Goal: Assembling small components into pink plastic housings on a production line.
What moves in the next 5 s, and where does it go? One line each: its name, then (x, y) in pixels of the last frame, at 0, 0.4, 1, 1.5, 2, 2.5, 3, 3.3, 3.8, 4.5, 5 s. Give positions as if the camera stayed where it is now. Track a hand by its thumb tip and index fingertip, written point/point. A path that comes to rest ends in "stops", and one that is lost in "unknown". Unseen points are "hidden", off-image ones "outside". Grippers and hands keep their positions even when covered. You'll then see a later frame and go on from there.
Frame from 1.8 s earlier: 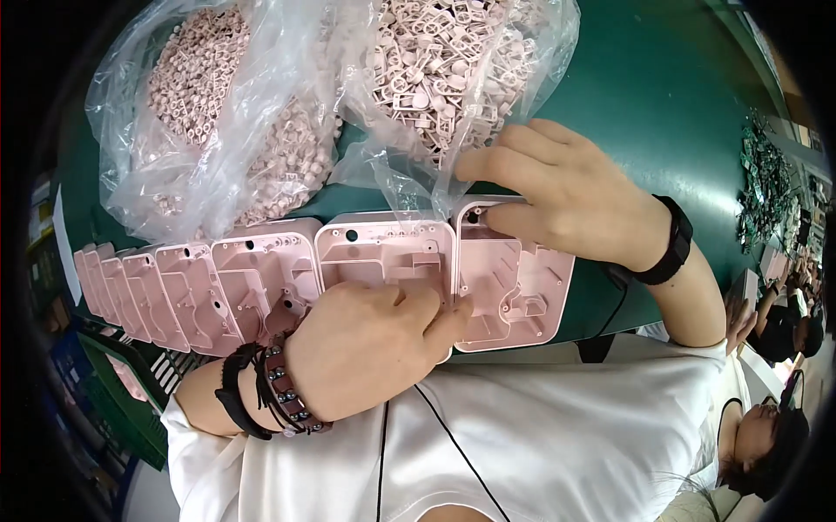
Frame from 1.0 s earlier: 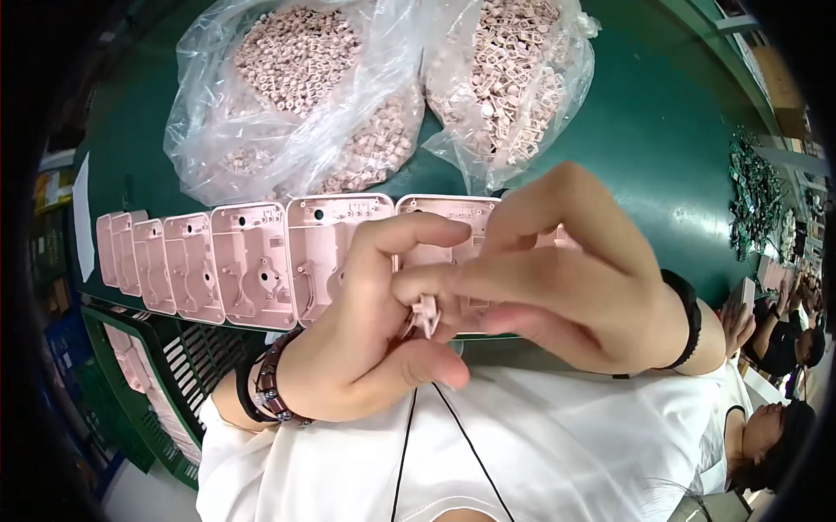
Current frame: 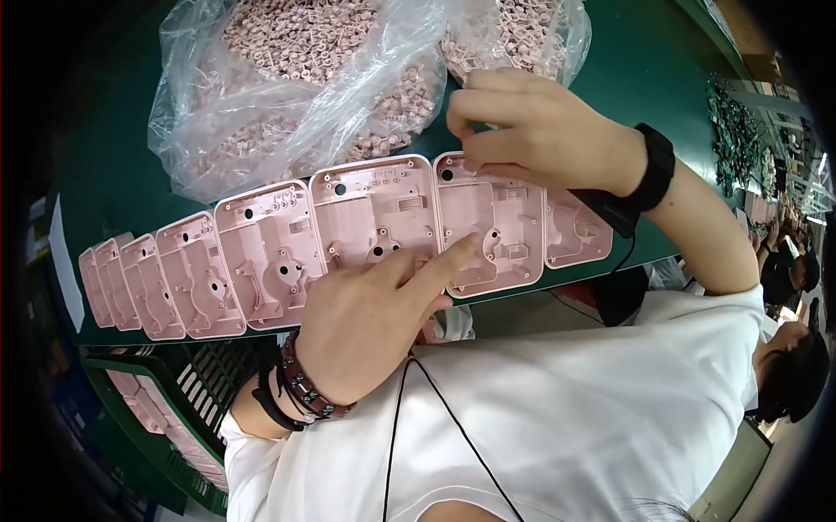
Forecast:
pink plastic housing: (490, 224) (494, 231) (489, 230) (470, 244) stops
pink plastic housing: (376, 226) (376, 226) (376, 226) (376, 226) (376, 226) (368, 245) (375, 249) stops
pink plastic housing: (270, 257) (270, 257) (270, 257) (270, 257) (270, 257) (270, 257) (270, 257) (270, 257) (270, 257) (258, 277) (275, 274)
small pink plastic button: (457, 280) (453, 233) (448, 184) (448, 184) (448, 184) hidden hidden hidden hidden hidden hidden
small pink plastic button: hidden hidden hidden (368, 330) (373, 335) (353, 258) (340, 197) hidden hidden hidden hidden
small pink plastic button: hidden hidden hidden hidden hidden hidden hidden (224, 314) (248, 322) hidden hidden
left hand: (442, 309)/(464, 252) (430, 293)/(451, 240) (428, 290)/(439, 228) (385, 348)/(380, 243) (376, 354)/(370, 314) (337, 295)/(323, 274) (338, 304)/(334, 261) (177, 330)/(242, 214) (238, 337)/(260, 311) (259, 327)/(239, 290) (269, 340)/(241, 273)
right hand: (487, 159)/(486, 148) (476, 178)/(474, 165) (516, 158)/(497, 165) (397, 346)/(374, 319) (373, 349)/(380, 330) (379, 204)/(359, 190) (361, 197)/(355, 192) (277, 283)/(254, 272) (264, 342)/(248, 313) (242, 262)/(222, 249) (250, 232)/(222, 228)

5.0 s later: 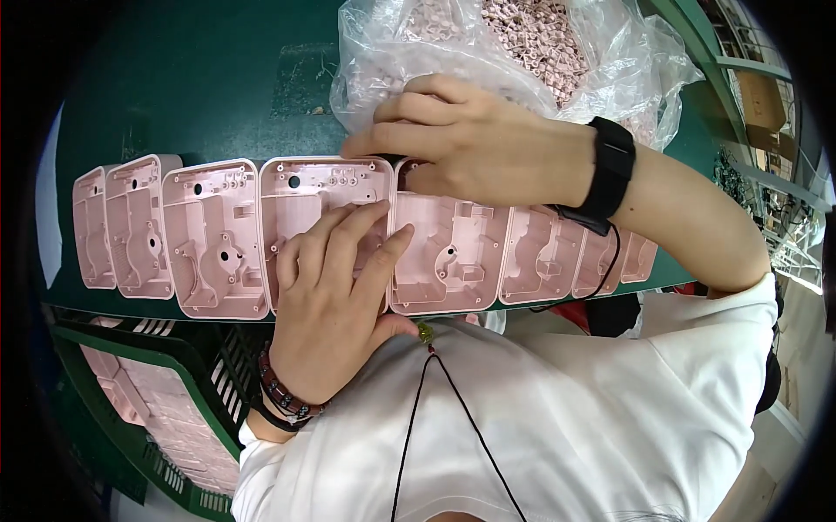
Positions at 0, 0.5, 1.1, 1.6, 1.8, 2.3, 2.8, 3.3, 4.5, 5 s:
pink plastic housing: (448, 241) (523, 179) stops
pink plastic housing: (325, 224) (325, 224) (304, 218) (327, 192) (319, 208) (404, 131) (413, 115) (413, 115) (362, 135) (389, 116)
handful of small pink buttons: hidden hidden hidden hidden hidden hidden (644, 42) (714, 124) hidden hidden
small pink plastic button: hidden hidden hidden hidden hidden hidden hidden hidden (649, 144) (652, 126)
left hand: (402, 321)/(403, 232) (411, 319)/(417, 233) (451, 224)/(424, 173) (407, 259)/(385, 213) (383, 271)/(367, 237) (440, 208)/(424, 183) (449, 176)/(428, 155) (433, 172)/(419, 155) (432, 183)/(422, 168) (498, 162)/(479, 147)
right hand: (422, 185)/(386, 167) (704, 111)/(691, 113) (647, 103)/(637, 83) (651, 83)/(649, 74) (657, 84)/(652, 75) (631, 85)/(626, 73) (638, 48)/(638, 36) (722, 120)/(720, 109) (661, 152)/(663, 151) (658, 130)/(661, 130)

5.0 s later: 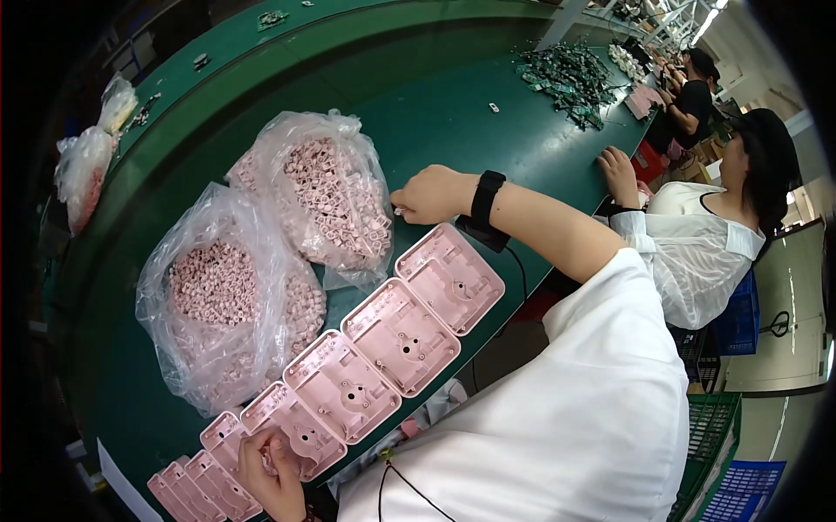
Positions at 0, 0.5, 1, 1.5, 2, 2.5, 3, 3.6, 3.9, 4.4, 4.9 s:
pink plastic housing: (449, 278) (449, 278) (449, 278) (449, 278) (449, 278) (449, 278) (496, 272) (527, 208) (526, 169) stops
pink plastic housing: (401, 337) (401, 337) (401, 337) (401, 337) (401, 337) (401, 337) (439, 347) (510, 242) (508, 210) stops
pink plastic housing: (342, 386) (342, 386) (342, 386) (342, 386) (342, 386) (342, 386) (374, 406) (476, 291) (471, 253) stops
pink plastic housing: (295, 431) (295, 431) (295, 431) (295, 431) (291, 439) (288, 447) (313, 450) (428, 383) (432, 392) (432, 356) (408, 369)
pink plastic housing: (235, 448) (240, 451) (244, 453) (235, 442) (248, 466) (260, 487) stops
pink plastic housing: (169, 497) (169, 497) (169, 497) (169, 497) (169, 497) (169, 497) (169, 497) (169, 497) outside (169, 497) hidden
small pink plastic button: (400, 210) (506, 166) (455, 221) hidden hidden hidden hidden hidden hidden hidden hidden
left hand: (272, 441)/(267, 434) (226, 439)/(221, 433) (219, 443)/(215, 437) (219, 431)/(215, 425) (223, 455)/(223, 451) (345, 474)/(327, 449) (386, 473)/(369, 449) (426, 393)/(416, 378) (160, 512)/(144, 511) (162, 496)/(149, 486) (196, 466)/(182, 446)
right hand: (405, 209)/(412, 197) (503, 143)/(502, 147) (469, 204)/(470, 185) (470, 154)/(479, 147) (480, 115)/(492, 116) (517, 267)/(514, 258) (526, 299)/(515, 286) (587, 211)/(586, 198) (396, 447)/(362, 441) (385, 407)/(375, 387) (444, 411)/(430, 402)

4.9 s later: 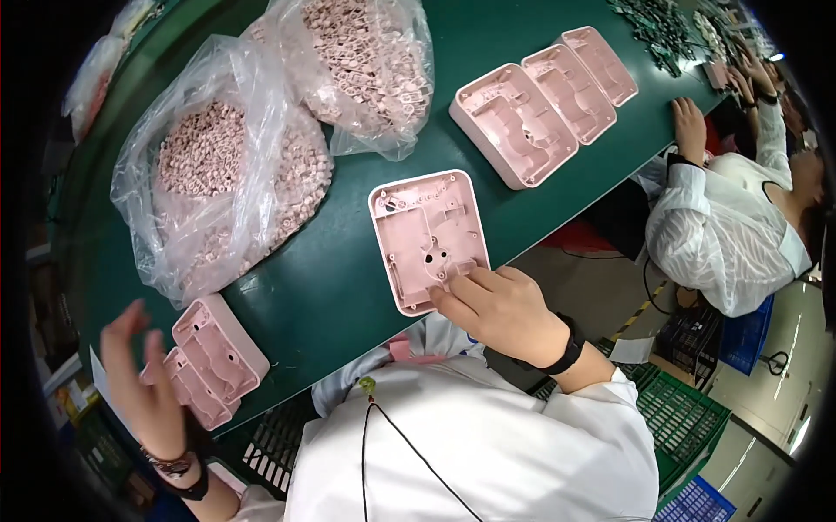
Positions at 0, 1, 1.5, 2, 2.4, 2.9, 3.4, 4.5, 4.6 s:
pink plastic housing: (428, 241) (440, 230) (437, 215) (446, 186) (446, 186) (416, 259) (419, 263) stops
small pink plastic button: hidden hidden hidden (383, 240) (374, 214) (409, 194) (398, 219) stops
left hand: (155, 343)/(142, 319) (413, 196)/(412, 190) (406, 207)/(423, 178) (405, 245)/(388, 240) (380, 215)/(371, 215) (381, 263)/(356, 211) (392, 271)/(371, 226) (401, 273)/(373, 243) (399, 275)/(372, 245)
right hand: (460, 305)/(446, 290) (445, 317)/(448, 299) (429, 292)/(433, 264) (429, 260)/(420, 238) (410, 224)/(409, 207) (435, 200)/(441, 189) (424, 209)/(421, 202) (446, 224)/(426, 219) (446, 223)/(426, 218)

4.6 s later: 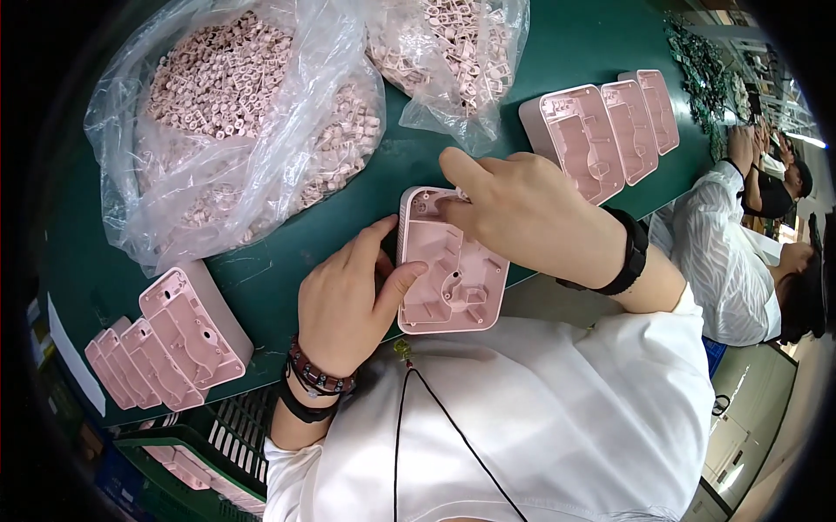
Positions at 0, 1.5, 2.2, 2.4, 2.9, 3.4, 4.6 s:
pink plastic housing: (452, 262) (544, 206) stops
pink plastic housing: (195, 326) (195, 326) (195, 326) (195, 326) (195, 326) (318, 258) (377, 234)
pink plastic housing: (162, 364) (162, 364) (162, 364) (162, 364) (162, 364) (251, 310) (281, 358)
pink plastic housing: (128, 364) (128, 364) (128, 364) (128, 364) (128, 364) (188, 339) (215, 384)
pink plastic housing: (107, 372) (107, 372) (118, 365) (126, 351) (155, 348) (153, 358) (169, 415)
left hand: (422, 267)/(391, 226) (235, 498)/(200, 502) unknown
right hand: (484, 218)/(461, 207) (470, 399)/(457, 408) (127, 433)/(121, 431) (133, 425)/(127, 416) (153, 409)/(147, 403) (349, 346)/(289, 336) (317, 458)/(286, 475)

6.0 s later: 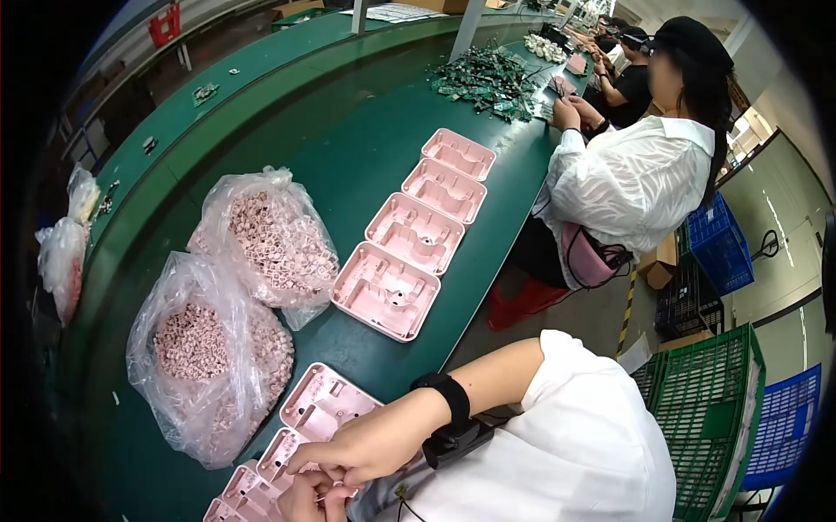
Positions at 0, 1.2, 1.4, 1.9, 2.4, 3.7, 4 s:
pink plastic housing: (327, 407) (359, 456) (368, 447) (363, 454) (362, 459) outside outside
pink plastic housing: (285, 457) (285, 457) (285, 457) (285, 457) (285, 457) (324, 518) (333, 507)
small pink plastic button: (327, 493) (328, 450) (324, 450) (314, 451) (314, 455) hidden hidden
small pink plastic button: hidden hidden hidden hidden hidden outside (280, 506)
left hand: (341, 487)/(327, 484) (379, 510)/(357, 503) (376, 508)/(360, 495) (363, 511)/(353, 502) (361, 510)/(356, 506) outside outside
right hand: (345, 489)/(288, 470) (348, 446)/(332, 449) (338, 436)/(325, 440) (327, 441)/(317, 443) (333, 440)/(321, 448) outside (292, 500)/(286, 499)

